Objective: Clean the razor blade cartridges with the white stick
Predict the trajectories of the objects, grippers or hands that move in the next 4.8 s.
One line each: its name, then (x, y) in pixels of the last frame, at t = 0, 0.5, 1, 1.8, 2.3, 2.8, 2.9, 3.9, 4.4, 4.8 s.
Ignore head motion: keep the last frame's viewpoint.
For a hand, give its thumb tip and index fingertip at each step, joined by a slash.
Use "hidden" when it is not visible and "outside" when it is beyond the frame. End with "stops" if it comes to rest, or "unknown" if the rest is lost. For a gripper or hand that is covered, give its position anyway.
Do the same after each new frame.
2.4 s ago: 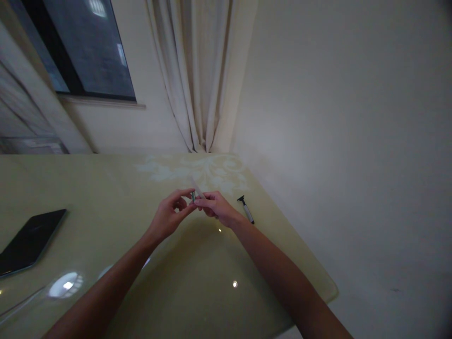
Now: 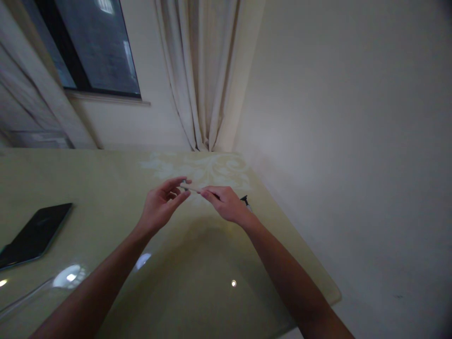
white stick: (198, 191) (203, 186) (201, 187) (207, 185) (205, 189) (201, 190) (203, 190) (206, 183) (203, 187) (202, 190)
right hand: (203, 190)/(204, 201) (206, 188)/(206, 198) (205, 187)/(203, 194) (208, 187)/(208, 195) (208, 189)/(210, 199) (207, 190)/(209, 200) (207, 190)/(210, 200) (208, 185)/(206, 190) (207, 186)/(205, 192) (206, 188)/(210, 200)

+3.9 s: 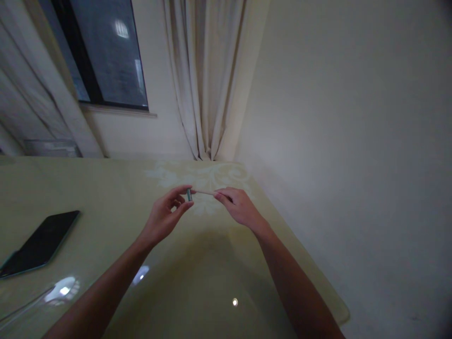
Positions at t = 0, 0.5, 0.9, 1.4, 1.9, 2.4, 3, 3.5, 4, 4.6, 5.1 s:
white stick: (209, 193) (206, 196) (205, 199) (209, 199) (201, 200) (208, 196) stops
right hand: (211, 195)/(208, 200) (210, 196)/(208, 201) (209, 198)/(212, 210) (211, 199)/(213, 209) (208, 199)/(211, 211) (209, 198)/(210, 207) (208, 199)/(212, 210) (209, 197)/(209, 206) (209, 195)/(206, 201) (212, 194)/(208, 200) (211, 196)/(211, 204)

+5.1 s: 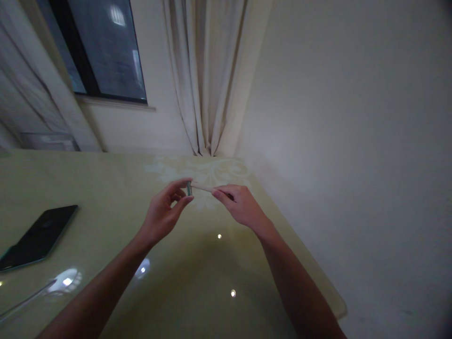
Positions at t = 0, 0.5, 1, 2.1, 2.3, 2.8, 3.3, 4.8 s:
white stick: (208, 190) (206, 190) (203, 192) (201, 195) (207, 191) (204, 191) (210, 189) (210, 194)

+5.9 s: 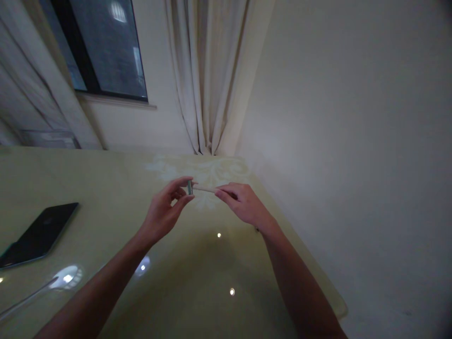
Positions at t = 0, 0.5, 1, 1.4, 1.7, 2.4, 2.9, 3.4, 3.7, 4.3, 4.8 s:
white stick: (211, 190) (210, 189) (207, 189) (207, 191) (202, 193) (203, 192) (206, 187) (202, 193) (205, 189) stops
right hand: (214, 192)/(217, 203) (212, 191)/(212, 199) (211, 191)/(210, 199) (210, 192)/(214, 204) (207, 194)/(211, 207) (207, 193)/(206, 203) (210, 191)/(206, 196) (207, 194)/(203, 199) (209, 192)/(204, 197) (210, 190)/(207, 196) (210, 191)/(208, 198)

